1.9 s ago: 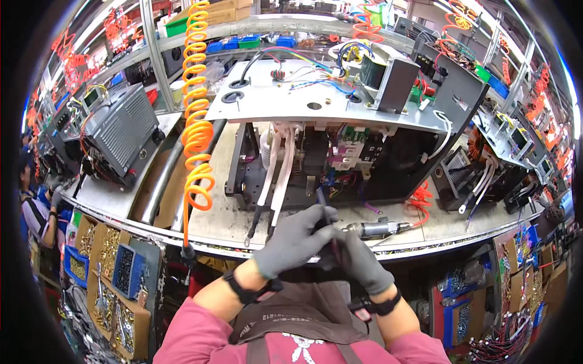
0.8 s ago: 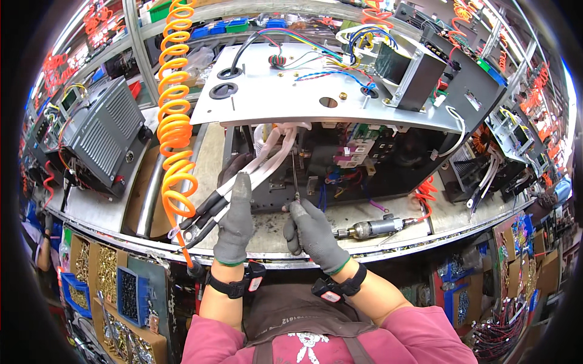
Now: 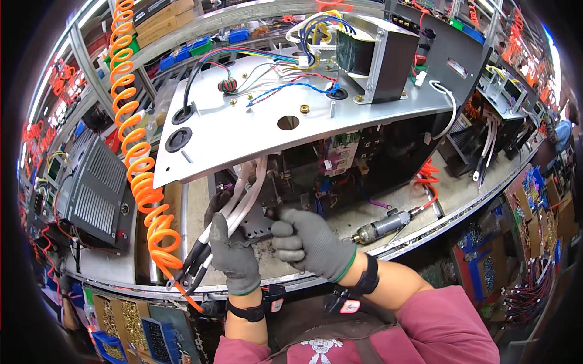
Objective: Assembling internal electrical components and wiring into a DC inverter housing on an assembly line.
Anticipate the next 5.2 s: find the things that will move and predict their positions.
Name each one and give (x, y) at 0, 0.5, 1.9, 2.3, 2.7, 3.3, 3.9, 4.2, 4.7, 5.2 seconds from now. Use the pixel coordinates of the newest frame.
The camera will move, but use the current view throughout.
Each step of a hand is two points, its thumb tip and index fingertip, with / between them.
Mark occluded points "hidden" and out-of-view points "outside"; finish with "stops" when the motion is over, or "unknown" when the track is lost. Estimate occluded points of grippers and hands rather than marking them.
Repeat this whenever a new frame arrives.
slim metal wrench: (277, 200) (284, 194) outside hidden hidden hidden hidden hidden hidden hidden
thick white sleeved cable: (231, 200) (225, 195) (250, 204) (245, 204) (253, 211) (272, 216) (273, 211) (273, 208) (262, 205) (251, 183)
thick white sleeved cable: (244, 204) (236, 200) (265, 207) (274, 207) (264, 221) (280, 223) (279, 219) (281, 219) (285, 211) (275, 190)
thin white sleeved cable: (238, 217) (226, 213) (272, 209) (282, 214) (309, 223) (295, 232) (291, 233) (288, 239) stops
left hand: (212, 217)/(221, 193) (193, 214)/(204, 199) (148, 354)/(137, 346) outside/(132, 354) (254, 255)/(241, 235) (279, 269)/(282, 248) (281, 265)/(282, 250) (287, 261)/(289, 248) (289, 248)/(274, 229) (284, 222)/(281, 209)
right hand: (281, 211)/(284, 217) (289, 208)/(293, 214) (258, 203)/(244, 208) (270, 229)/(262, 230) (316, 225)/(297, 230) (290, 280)/(295, 287) (289, 287)/(277, 295) (294, 293)/(291, 288) (304, 267)/(311, 259) (299, 245)/(295, 234)

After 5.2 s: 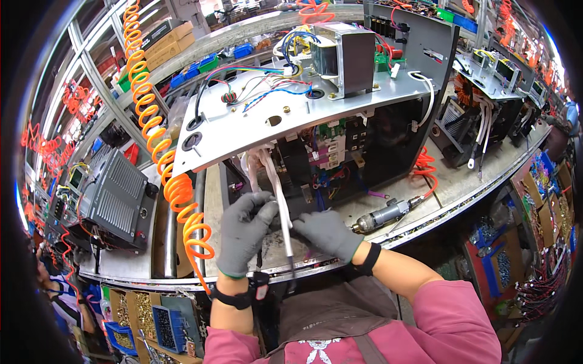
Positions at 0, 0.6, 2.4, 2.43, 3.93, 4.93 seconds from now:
thick white sleeved cable: (254, 180) (252, 180) (266, 216) (266, 216) (235, 181) (254, 158)
thick white sleeved cable: (276, 187) (267, 174) (265, 152) (266, 149) (251, 162) (268, 163)
thin white sleeved cable: (284, 223) (284, 223) (312, 195) (314, 190) (304, 200) (304, 200)
left hand: (279, 210)/(278, 200) (280, 217)/(278, 197) (285, 159)/(278, 152) (287, 153)/(279, 146) (248, 200)/(242, 192) (267, 167)/(259, 155)
right hand: (301, 237)/(297, 227) (291, 233)/(279, 218) (281, 174)/(273, 178) (281, 174)/(273, 178) (264, 204)/(258, 192) (276, 171)/(270, 181)

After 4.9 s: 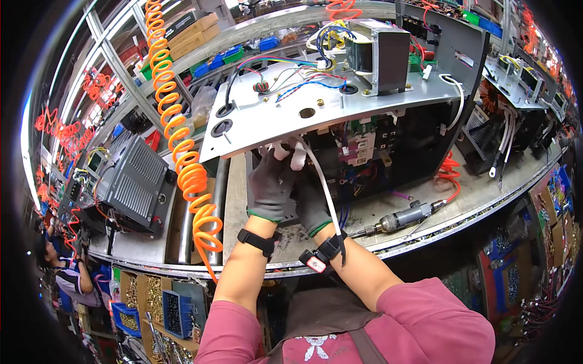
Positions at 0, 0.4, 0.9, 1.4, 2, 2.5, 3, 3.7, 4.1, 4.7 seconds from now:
thick white sleeved cable: (279, 153) (273, 154) (277, 155) (308, 135) (278, 174) stops
thick white sleeved cable: (298, 159) (294, 158) (292, 162) (316, 154) (291, 178) stops
left hand: (292, 163)/(284, 151) (290, 163)/(278, 151) (292, 166)/(278, 152) (314, 154)/(306, 145) (209, 289)/(198, 270) (136, 290)/(133, 286) (144, 287)/(141, 283) (129, 282)/(125, 277) (110, 333)/(107, 324) outside
right hand: (300, 167)/(293, 177) (294, 171)/(288, 178) (302, 170)/(292, 180) (333, 160)/(323, 155) (309, 208)/(306, 202) (325, 216)/(320, 210) (328, 216)/(318, 208) (297, 267)/(286, 261) (208, 332)/(199, 328) (206, 331)/(200, 327)

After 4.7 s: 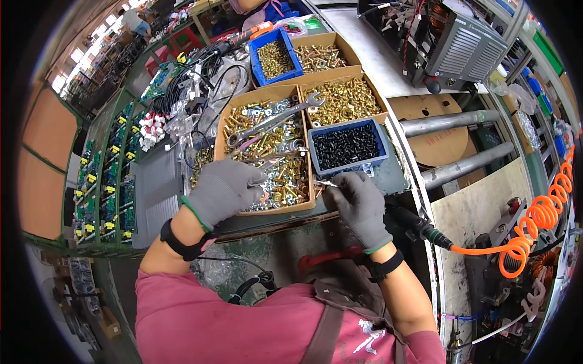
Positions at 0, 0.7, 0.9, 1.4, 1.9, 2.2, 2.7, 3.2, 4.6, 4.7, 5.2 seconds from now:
small copper terminal plate: (325, 183) (336, 179) (354, 176) (367, 191) (365, 207) (369, 205) (379, 214) (375, 213) (459, 280) stops
left hand: (263, 191)/(261, 180) (263, 189)/(255, 187) (262, 189)/(257, 185) (266, 188)/(260, 179) (269, 187)/(262, 178) (270, 184)/(260, 179) (236, 119)/(245, 124) (264, 108)/(262, 103) (449, 285)/(451, 274) (450, 287)/(455, 275) (456, 270)/(456, 262)
right hand: (334, 190)/(337, 181) (348, 181)/(347, 173) (362, 178)/(360, 167) (381, 190)/(367, 180) (386, 193)/(365, 187) (381, 202)/(368, 188) (396, 206)/(386, 193) (392, 217)/(382, 207) (455, 302)/(468, 292) (453, 306)/(465, 296) (454, 294)/(465, 283)

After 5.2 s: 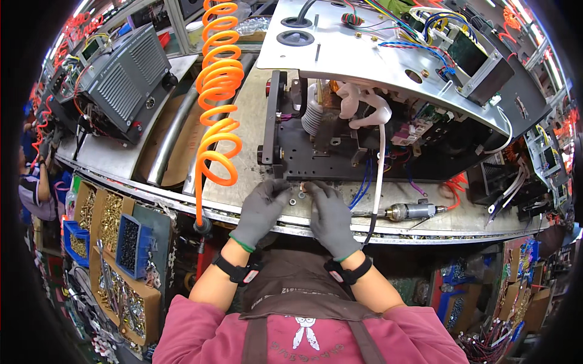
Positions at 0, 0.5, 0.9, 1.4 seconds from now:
left hand: (288, 191)/(287, 184) (274, 182)/(280, 179) (288, 182)/(295, 169) (329, 174)/(331, 165)
right hand: (317, 200)/(311, 185) (317, 200)/(309, 184) (313, 199)/(317, 180) (336, 178)/(339, 165)

